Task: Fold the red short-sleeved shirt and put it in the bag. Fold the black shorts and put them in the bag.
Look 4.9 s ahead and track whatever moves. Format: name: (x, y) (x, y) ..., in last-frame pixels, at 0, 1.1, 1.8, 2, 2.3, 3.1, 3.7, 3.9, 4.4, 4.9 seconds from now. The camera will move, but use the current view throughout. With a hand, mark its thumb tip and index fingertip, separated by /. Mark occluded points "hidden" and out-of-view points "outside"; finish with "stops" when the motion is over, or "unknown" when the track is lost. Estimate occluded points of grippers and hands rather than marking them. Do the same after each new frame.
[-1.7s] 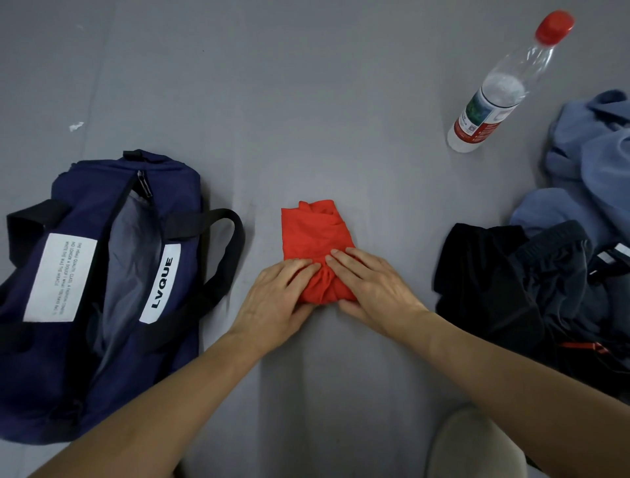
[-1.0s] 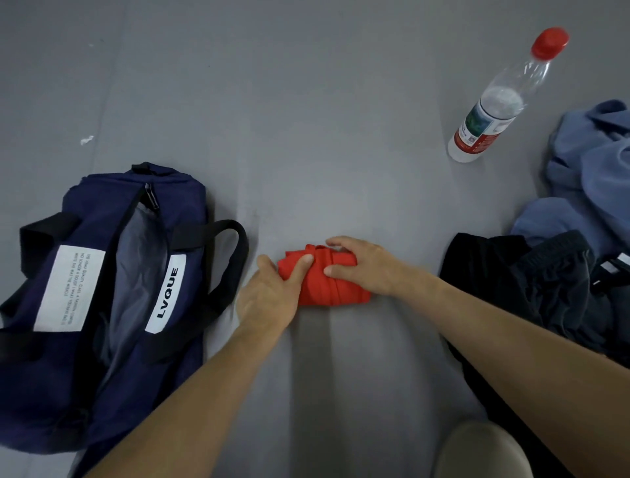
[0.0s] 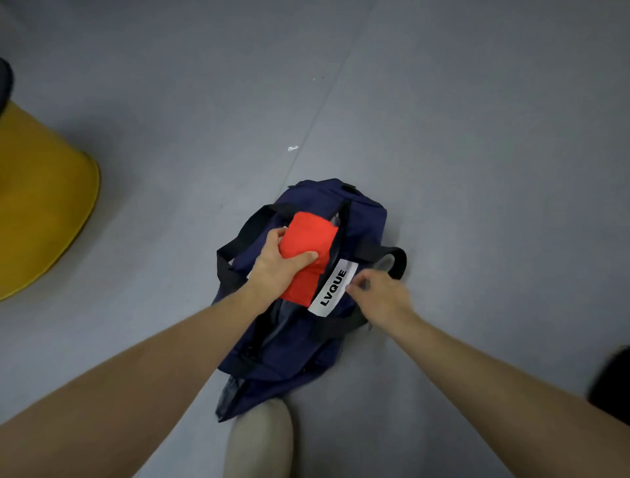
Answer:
red short-sleeved shirt: (308, 254) (285, 283) (336, 266) (355, 254) (346, 249) (338, 253) stops
navy duffel bag: (297, 301) (299, 299) (310, 294) (324, 287) (325, 288) (304, 305) stops
left hand: (318, 255)/(293, 233) (292, 279)/(271, 256) (345, 259)/(330, 239) (367, 242)/(350, 228) (354, 226)/(335, 221) (399, 247)/(389, 219) outside outside outside unknown
right hand: (349, 285)/(351, 289) (325, 315)/(332, 293) (383, 297)/(386, 242) (389, 286)/(390, 231) (391, 280)/(392, 227) (423, 298)/(421, 253) outside outside outside unknown

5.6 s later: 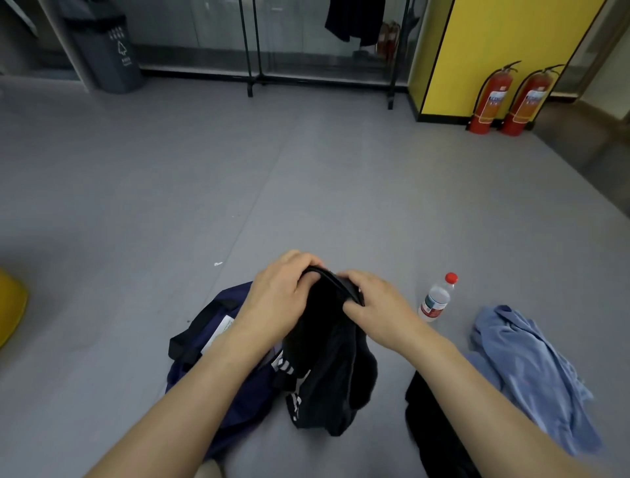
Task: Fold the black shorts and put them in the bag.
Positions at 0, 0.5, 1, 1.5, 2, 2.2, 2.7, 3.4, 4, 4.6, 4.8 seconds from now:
charcoal shorts with white stripes: (330, 355) (320, 322) (340, 330) (340, 331) (361, 261) (366, 268) (354, 375) (351, 382) (344, 369) (329, 361) (332, 363)
left hand: (314, 271)/(323, 269) (289, 254)/(296, 257) (258, 265)/(269, 260) (285, 286)/(279, 289) (313, 214)/(312, 213) (313, 260)/(316, 254) (288, 452)/(295, 434) (422, 460)/(411, 446) (365, 434)/(380, 395) (303, 431)/(313, 402) (318, 426)/(321, 404)
right hand: (347, 304)/(332, 279) (371, 341)/(363, 337) (397, 296)/(408, 298) (424, 303)/(422, 306) (447, 214)/(433, 209) (446, 269)/(433, 259) (393, 475)/(386, 454) (416, 332)/(421, 321) (388, 310)/(383, 295) (327, 393)/(325, 378) (331, 432)/(330, 400)

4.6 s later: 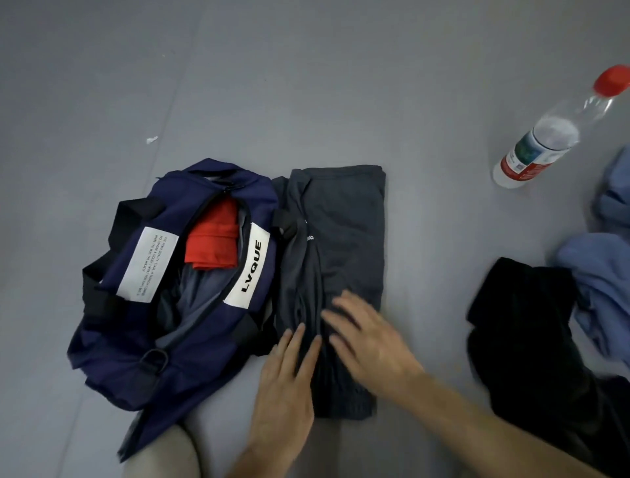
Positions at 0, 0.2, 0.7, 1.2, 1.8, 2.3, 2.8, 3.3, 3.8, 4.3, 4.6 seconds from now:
charcoal shorts with white stripes: (333, 281) (341, 278) (394, 250) (377, 279) (379, 271) (380, 265) (383, 257) (382, 253) (380, 250) (370, 269) (370, 268)
left hand: (300, 383)/(313, 340) (326, 367)/(329, 333) (384, 321)/(379, 286) (365, 406)/(369, 364) (364, 384)/(364, 352) (366, 378)/(367, 350) (379, 314)/(368, 287) (380, 355)/(377, 304) (370, 324)/(371, 307) (357, 306)/(360, 293) (370, 354)/(367, 305)
right hand: (333, 333)/(328, 307) (345, 380)/(342, 332) (410, 358)/(405, 316) (405, 408)/(392, 367) (398, 393)/(393, 362) (394, 373)/(395, 360) (410, 320)/(430, 332) (393, 355)/(394, 306) (401, 344)/(397, 306) (395, 331)/(395, 301) (387, 348)/(389, 295)

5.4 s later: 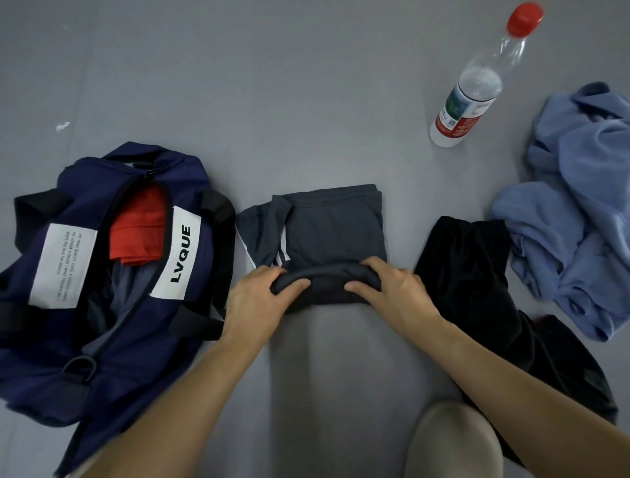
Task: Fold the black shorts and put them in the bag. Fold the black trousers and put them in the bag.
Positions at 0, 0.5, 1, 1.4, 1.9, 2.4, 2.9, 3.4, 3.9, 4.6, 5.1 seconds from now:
charcoal shorts with white stripes: (320, 246) (317, 238) (316, 241) (319, 250) (316, 245) (298, 223) (66, 205) (118, 279) (152, 300) (138, 300) (106, 295)
navy duffel bag: (108, 291) (108, 291) (108, 291) (108, 291) (108, 291) (108, 291) (108, 291) (111, 296) (115, 293) (121, 293) (117, 288)
left hand: (305, 278)/(288, 281) (314, 289)/(308, 253) (304, 286)/(302, 261) (295, 243)/(277, 235) (317, 275)/(310, 232) (286, 228)/(287, 201) (53, 144)/(76, 150) (117, 267)/(103, 250) (152, 292)/(152, 273) (132, 305)/(120, 262) (149, 253)/(146, 213)
right hand: (347, 282)/(361, 268) (342, 295)/(336, 257) (347, 284)/(342, 249) (340, 247)/(362, 233) (331, 281)/(329, 236) (304, 236)/(319, 205) (57, 150)/(84, 95) (146, 258)/(156, 248) (181, 257)/(175, 195) (219, 289)/(208, 272) (202, 274)/(196, 207)

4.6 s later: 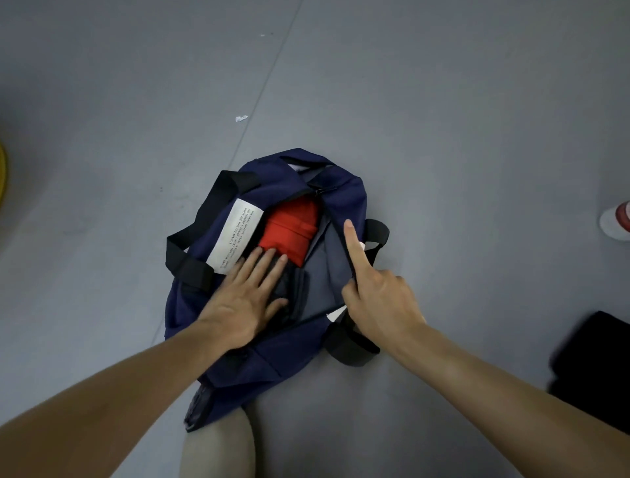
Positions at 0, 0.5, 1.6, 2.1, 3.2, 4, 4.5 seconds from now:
charcoal shorts with white stripes: (285, 294) (267, 281) stops
black trousers with red stripes: (596, 367) (596, 367) outside outside outside (584, 471) outside
left hand: (282, 298)/(279, 254) (354, 270)/(347, 229) outside unknown
right hand: (371, 313)/(373, 296) (384, 301)/(396, 239) outside unknown

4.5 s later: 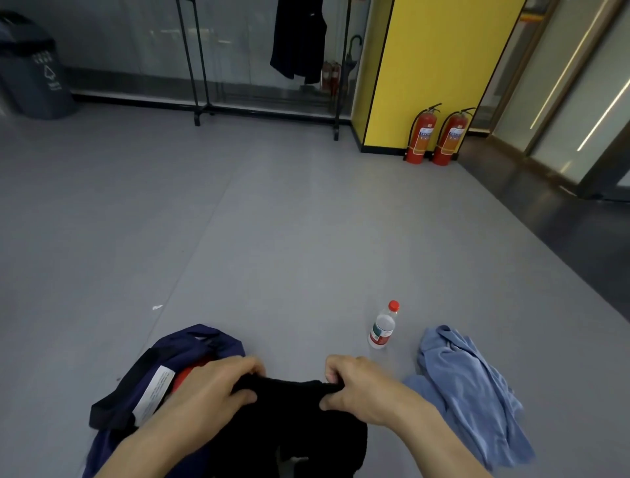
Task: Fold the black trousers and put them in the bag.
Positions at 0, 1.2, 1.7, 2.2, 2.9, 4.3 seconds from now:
black trousers with red stripes: (293, 424) (287, 417) (292, 373) (330, 281) (317, 388) (308, 396)
left hand: (255, 392)/(263, 382) (231, 331)/(238, 327) (236, 317)/(238, 316) (275, 234)/(288, 226) outside/(278, 462) (342, 473)/(342, 428)
right hand: (320, 402)/(338, 387) (343, 358)/(353, 352) (346, 345)/(360, 341) (398, 238)/(392, 232) outside/(369, 466) (344, 342)/(346, 332)

